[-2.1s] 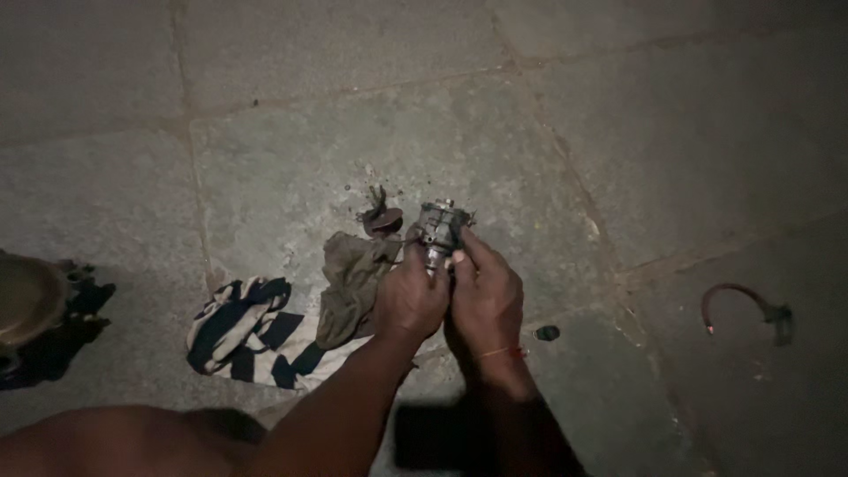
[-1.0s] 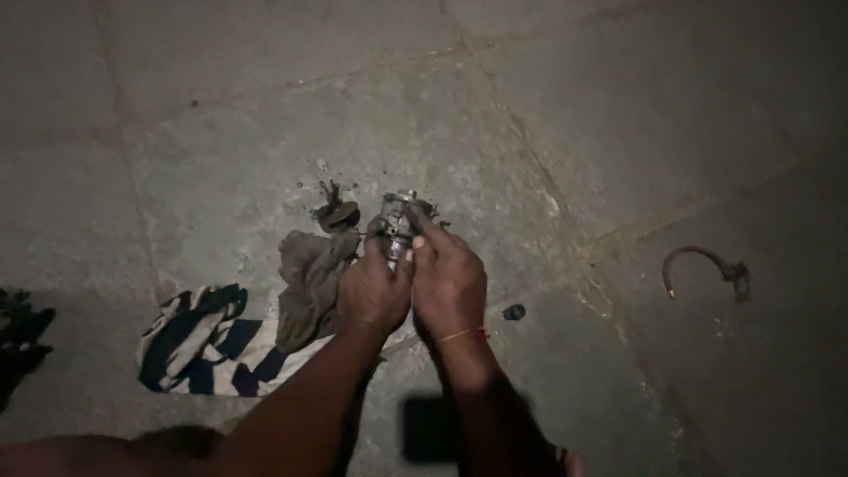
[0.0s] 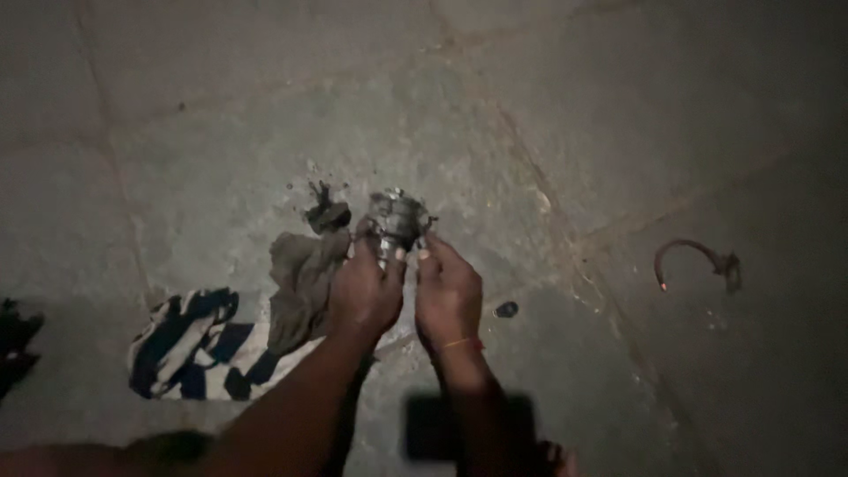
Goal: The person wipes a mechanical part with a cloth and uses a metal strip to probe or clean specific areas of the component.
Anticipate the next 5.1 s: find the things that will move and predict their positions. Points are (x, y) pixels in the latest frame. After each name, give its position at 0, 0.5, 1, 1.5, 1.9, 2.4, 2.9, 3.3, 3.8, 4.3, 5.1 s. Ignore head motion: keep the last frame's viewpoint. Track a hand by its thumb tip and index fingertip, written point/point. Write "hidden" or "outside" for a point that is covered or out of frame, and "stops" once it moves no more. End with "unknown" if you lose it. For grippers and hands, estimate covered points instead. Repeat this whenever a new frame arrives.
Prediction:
right hand: (428, 251)/(432, 231) (428, 240)/(425, 222) (423, 246)/(423, 225) (419, 256)/(420, 238) (420, 247)/(420, 229) (421, 254)/(412, 237) (403, 251)/(419, 230) (400, 256)/(408, 232) (401, 254)/(417, 232) (407, 254)/(412, 234) (404, 259)/(401, 237)

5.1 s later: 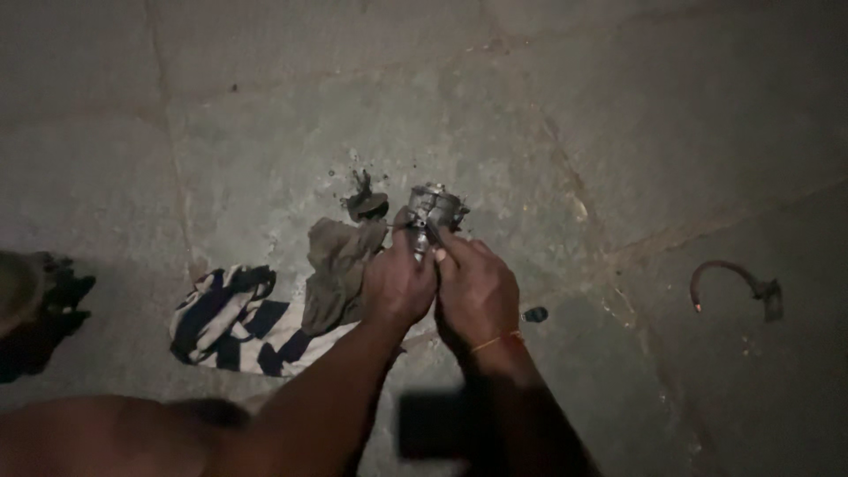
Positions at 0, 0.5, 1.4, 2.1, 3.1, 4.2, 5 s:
metal distributor with geared shaft: (429, 216) (429, 220) (430, 222) (431, 223) (439, 230) stops
flat metal strip: hidden hidden hidden (464, 225) (472, 241) (465, 239) (461, 235)
left hand: (432, 249)/(400, 215) (435, 249)/(403, 210) (434, 249)/(400, 206) (437, 252)/(412, 237) (440, 256)/(418, 213) stops
right hand: (442, 253)/(440, 231) (437, 250)/(435, 229) (443, 242)/(444, 233) (474, 233)/(476, 223) (483, 241)/(485, 242) (473, 241)/(481, 237) (470, 243)/(475, 240)

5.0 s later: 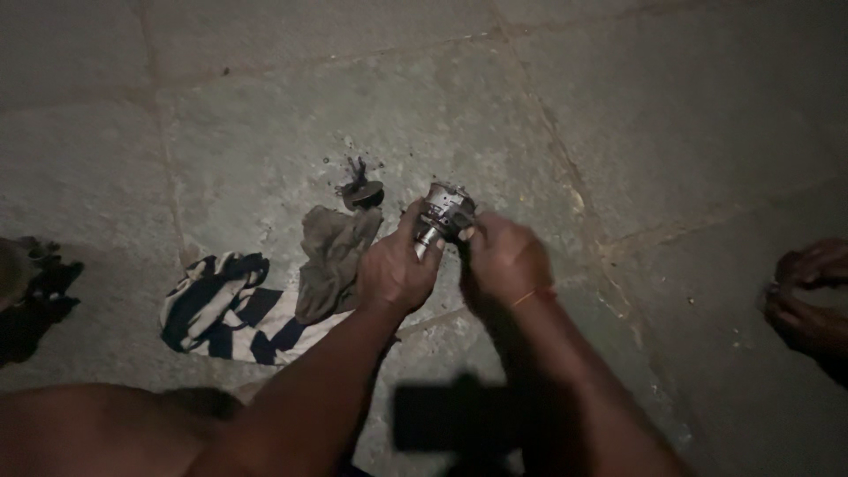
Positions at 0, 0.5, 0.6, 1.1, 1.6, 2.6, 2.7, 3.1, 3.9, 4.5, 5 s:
metal distributor with geared shaft: (440, 217) (439, 217) (438, 214) (441, 214) (442, 213) (417, 194) (419, 198) (432, 221) (419, 218) (431, 214) (422, 221)
flat metal strip: (464, 223) (453, 231) (454, 226) (457, 229) (447, 252) (454, 280) stops
left hand: (440, 243)/(417, 199) (441, 243)/(417, 199) (438, 240)/(414, 196) (433, 241)/(415, 193) (433, 241)/(416, 195) (385, 187)/(372, 183) (386, 194)/(377, 188) (405, 182)/(393, 209) (395, 152)/(403, 178) (450, 248)/(405, 180) (416, 257)/(399, 201)
right hand: (473, 231)/(478, 228) (454, 240)/(463, 249) (453, 233)/(462, 240) (455, 235)/(460, 241) (450, 264)/(454, 273) (450, 287)/(458, 281) (450, 289)/(459, 282) (448, 290)/(455, 277) (443, 290)/(458, 272) stops

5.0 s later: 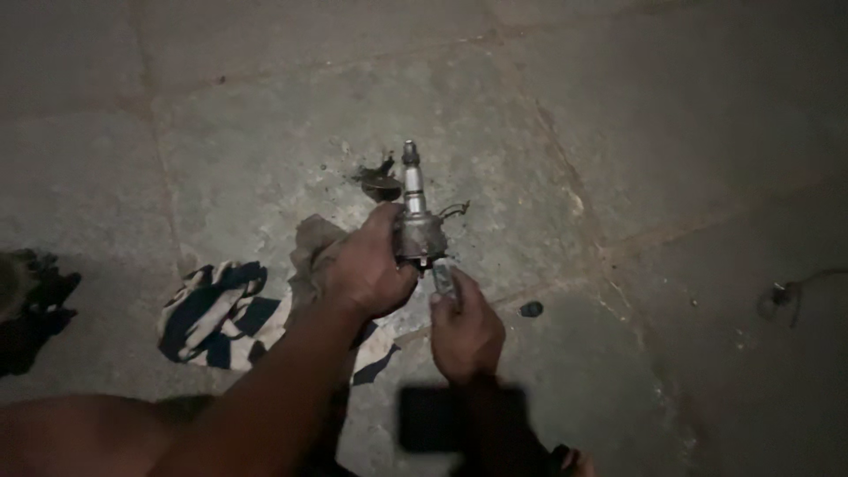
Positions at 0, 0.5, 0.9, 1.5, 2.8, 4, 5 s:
flat metal strip: (445, 282) (434, 270) (431, 258) (429, 253) (444, 255) (458, 284) (438, 304)
left hand: (411, 259)/(395, 203) (408, 252)/(396, 199) (409, 250)/(396, 205) (413, 246)/(398, 199) (418, 242)/(404, 202) (418, 247)/(407, 211) (347, 222)/(372, 194)
right hand: (438, 297)/(455, 268) (438, 271)/(443, 249) (437, 267)/(440, 245) (436, 265)/(436, 245) (447, 277)/(450, 252) (455, 286)/(466, 269) (357, 206)/(350, 191)

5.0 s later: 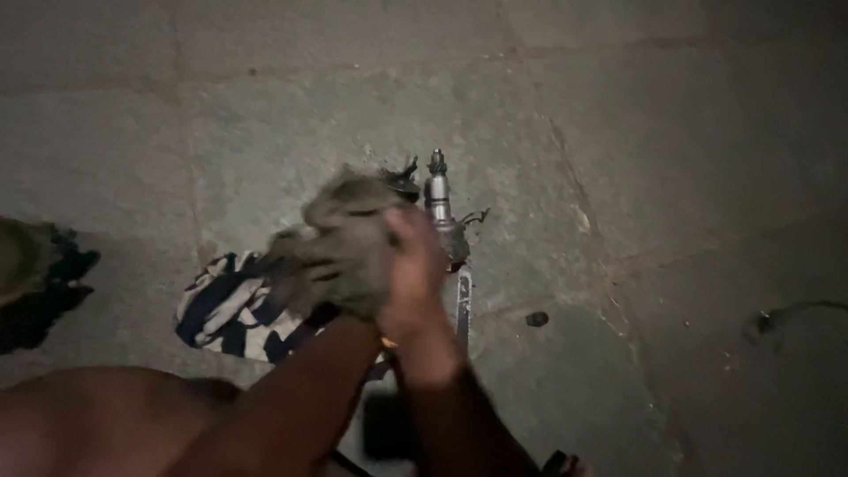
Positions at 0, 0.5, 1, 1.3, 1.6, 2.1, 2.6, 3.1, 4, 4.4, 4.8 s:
metal distributor with geared shaft: (444, 228) (447, 219) (449, 218) (448, 223) (448, 221) (444, 217) (445, 216) (453, 221) (454, 220) (458, 212) (450, 226)
grey-brown rag: (347, 245) (456, 217) (452, 220) (449, 253) (450, 234) (443, 223) (424, 243) (433, 241) (447, 233) (443, 228) (457, 212)
left hand: (376, 227)/(402, 202) (435, 246)/(425, 210) (436, 252)/(429, 209) (447, 256)/(433, 218) (445, 257)/(427, 238) (433, 247)/(416, 207) (446, 258)/(440, 234) (454, 259)/(440, 243) (445, 251)/(437, 229) (450, 244)/(439, 218) (445, 260)/(435, 218)
right hand: (393, 212)/(384, 197) (437, 248)/(452, 236) (465, 231)/(474, 230) (474, 222)/(486, 221) (461, 250)/(469, 252) (438, 240)/(446, 233) (426, 261)/(427, 249) (422, 266)/(421, 240) (435, 266)/(451, 237) (448, 243)/(462, 237) (470, 232)/(478, 224)

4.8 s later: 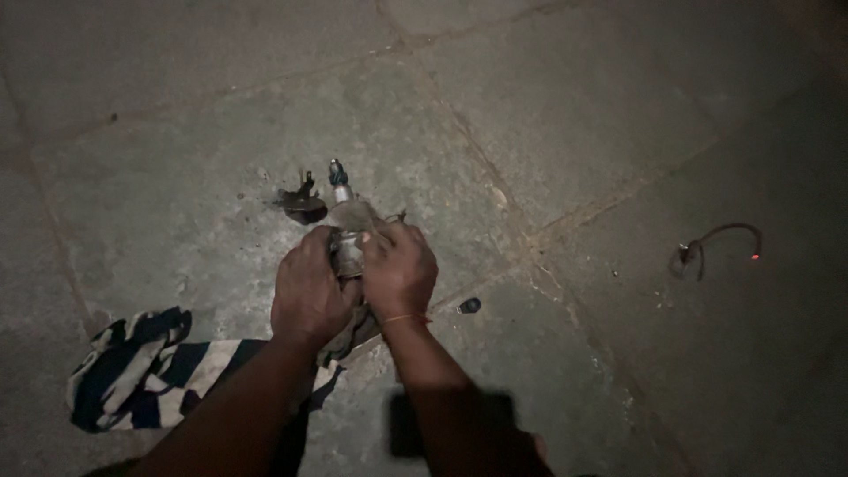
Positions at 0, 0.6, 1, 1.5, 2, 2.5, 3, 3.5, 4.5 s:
flat metal strip: hidden hidden hidden hidden (384, 346) (378, 340) (449, 257) (435, 242) (442, 253)
grey-brown rag: (355, 223) (354, 346) (358, 336) (359, 327) (337, 364) (341, 377) stops
right hand: (375, 239)/(382, 228) (375, 307)/(389, 307) (383, 270)/(381, 234) (364, 315)/(369, 273) (380, 344)/(398, 321) (388, 349)/(397, 347) (443, 259)/(456, 257) (406, 251)/(428, 240) (410, 255)/(428, 256)

